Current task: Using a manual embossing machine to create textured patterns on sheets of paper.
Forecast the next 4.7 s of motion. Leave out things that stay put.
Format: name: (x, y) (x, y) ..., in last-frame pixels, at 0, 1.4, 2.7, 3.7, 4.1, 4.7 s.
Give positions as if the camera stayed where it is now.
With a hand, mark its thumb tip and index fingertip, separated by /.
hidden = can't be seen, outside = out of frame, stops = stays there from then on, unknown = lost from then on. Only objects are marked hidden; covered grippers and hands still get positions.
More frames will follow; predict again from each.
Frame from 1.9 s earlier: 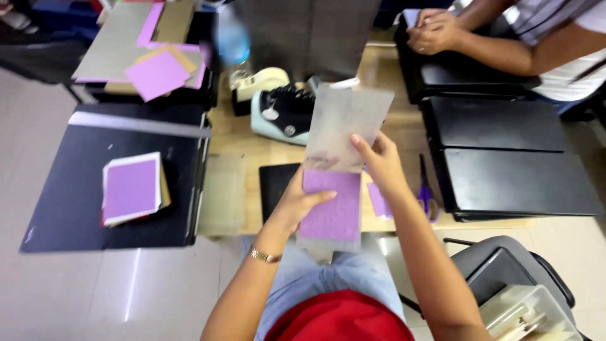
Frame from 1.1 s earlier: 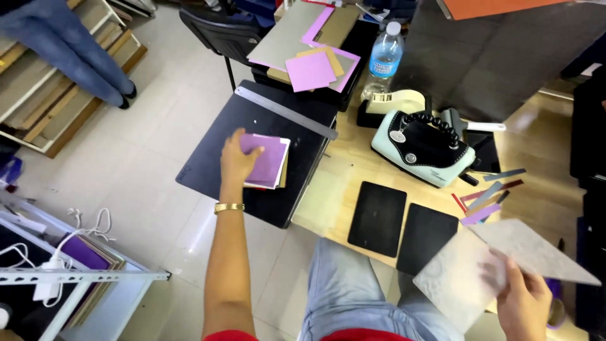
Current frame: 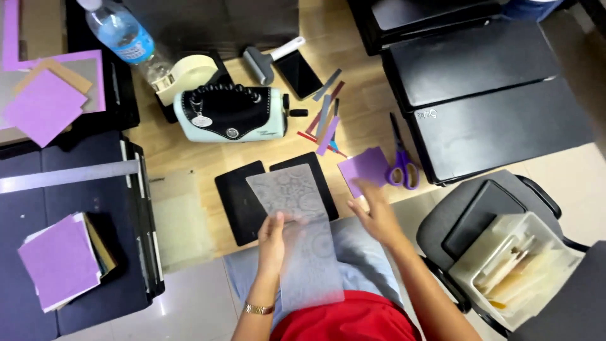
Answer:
translucent patterned embossing folder: (299, 232) (285, 189) (341, 265) (344, 260) (341, 267) (324, 258)
plain purple paper square: (365, 170) (341, 203) (344, 216) (329, 216) (328, 219) (318, 216)
left hand: (280, 212)/(291, 216) (256, 191)/(268, 179) (298, 279)/(332, 223) (315, 248)/(324, 234) (312, 250)/(322, 230) (300, 245)/(308, 224)
right hand: (350, 207)/(350, 181) (367, 223)/(375, 201) (367, 212)/(365, 198) (335, 238)/(332, 239) (334, 234)/(332, 232) (323, 244)/(324, 245)

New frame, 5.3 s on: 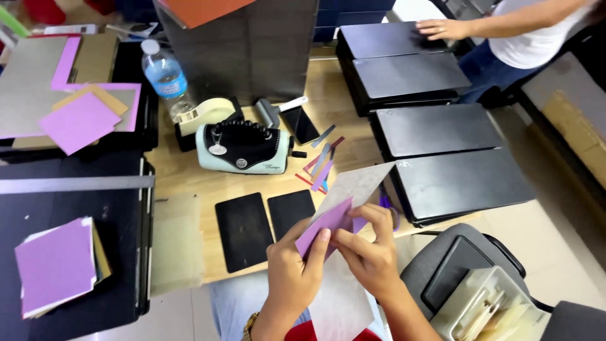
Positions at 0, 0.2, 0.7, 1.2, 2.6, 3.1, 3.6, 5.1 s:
translucent patterned embossing folder: (346, 242) (345, 251) (331, 243) (335, 215) (268, 180) (276, 179) (303, 202) (301, 216)
plain purple paper square: (325, 227) (335, 229) (317, 220) (312, 203) (310, 230) (297, 227) (310, 246) (297, 228)
left hand: (323, 232)/(329, 220) (335, 233)/(338, 227) (310, 221)/(315, 210) (299, 203)/(296, 234) (232, 198)/(260, 174) (236, 193)/(271, 177) (252, 197)/(291, 191) (237, 204)/(253, 219)
right hand: (336, 234)/(334, 235) (341, 229)/(336, 231) (347, 240)/(348, 243) (391, 286)/(404, 272) (329, 282)/(338, 281) (301, 284)/(304, 262) (328, 243)/(323, 208) (354, 207)/(340, 186)

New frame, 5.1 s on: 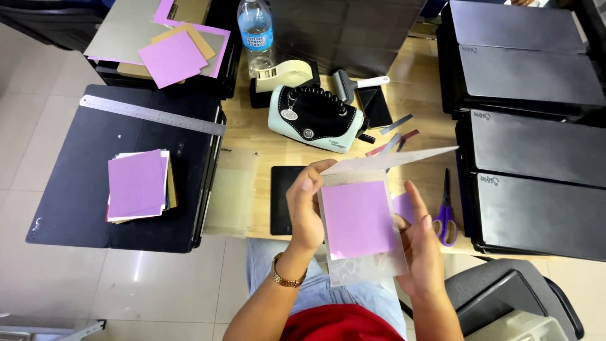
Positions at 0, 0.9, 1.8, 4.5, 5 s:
translucent patterned embossing folder: (365, 208) (360, 233) (351, 216) hidden hidden
plain purple paper square: (358, 220) (357, 225) (350, 210) hidden hidden
left hand: (307, 180)/(317, 198) (329, 184)/(340, 202) (331, 210)/(333, 193) unknown
right hand: (426, 216)/(411, 187) (384, 232)/(373, 210) (385, 237)/(386, 214) unknown

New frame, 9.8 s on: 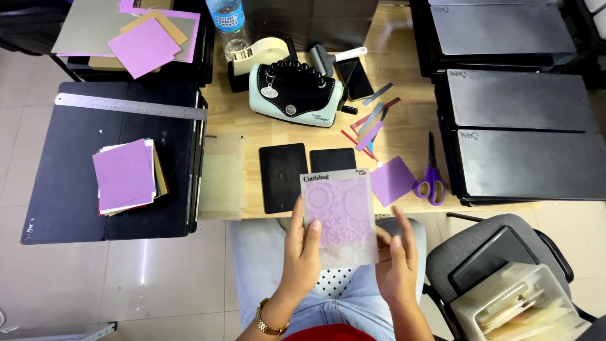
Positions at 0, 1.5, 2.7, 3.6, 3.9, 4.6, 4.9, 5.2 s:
translucent patterned embossing folder: (339, 219) (331, 170) (331, 170) (331, 170) (331, 170) hidden hidden hidden
plain purple paper square: (338, 213) (338, 181) (338, 181) (338, 181) (338, 181) hidden hidden hidden
black rectangular embossing plate: (283, 177) (296, 172) (297, 171) (338, 195) (394, 190) (335, 185) (335, 187) (324, 209)
black rectangular embossing plate: (333, 162) (333, 162) (333, 162) (333, 162) (333, 162) (333, 162) (325, 181) (316, 203)
left hand: (315, 224)/(301, 195) (296, 198)/(301, 168) (303, 195)/(297, 168) (345, 220)/(356, 205) (337, 218)/(326, 190) (332, 222)/(325, 190) (333, 220)/(325, 194) (320, 231)/(311, 230)
right hand: (395, 238)/(395, 209) (372, 128)/(383, 119) (339, 78)/(366, 71) (354, 191)/(356, 182) (410, 186)/(438, 170) (333, 186)/(359, 165) (333, 191)/(359, 170) (323, 212)/(345, 185)

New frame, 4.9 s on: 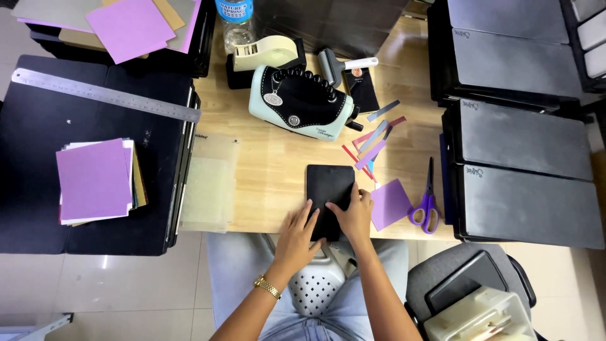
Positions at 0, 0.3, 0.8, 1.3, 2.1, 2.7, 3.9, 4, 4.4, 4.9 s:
black rectangular embossing plate: (330, 203) (316, 223) (331, 218) (326, 213) (291, 243) (296, 257) (302, 233) (303, 234) (301, 233) (307, 237)
black rectangular embossing plate: (323, 208) (314, 227) (331, 223) (325, 212) (288, 244) (294, 261) (302, 238) (303, 239) (301, 236) (307, 239)
mint and black purse-shaped embossing machine: (301, 102) (301, 102) (301, 102) (301, 102) (301, 102) (306, 173) (311, 188) (310, 190) (309, 189) (313, 192)
left hand: (325, 238)/(319, 209) (309, 247)/(299, 243) (311, 234)/(302, 222) (316, 219)/(300, 207) (293, 261)/(267, 235) (294, 280)/(278, 254) (303, 243)/(285, 214) (303, 243)/(284, 215) (302, 242)/(272, 211) (350, 168)/(327, 178)
right hand: (327, 205)/(356, 185) (314, 227)/(340, 201) (330, 229)/(349, 202) (324, 218)/(338, 211) (320, 122)/(332, 97) (304, 153)/(330, 156) (303, 178)/(322, 173) (304, 180)/(323, 174) (356, 171)/(357, 160) (357, 223)/(356, 210)

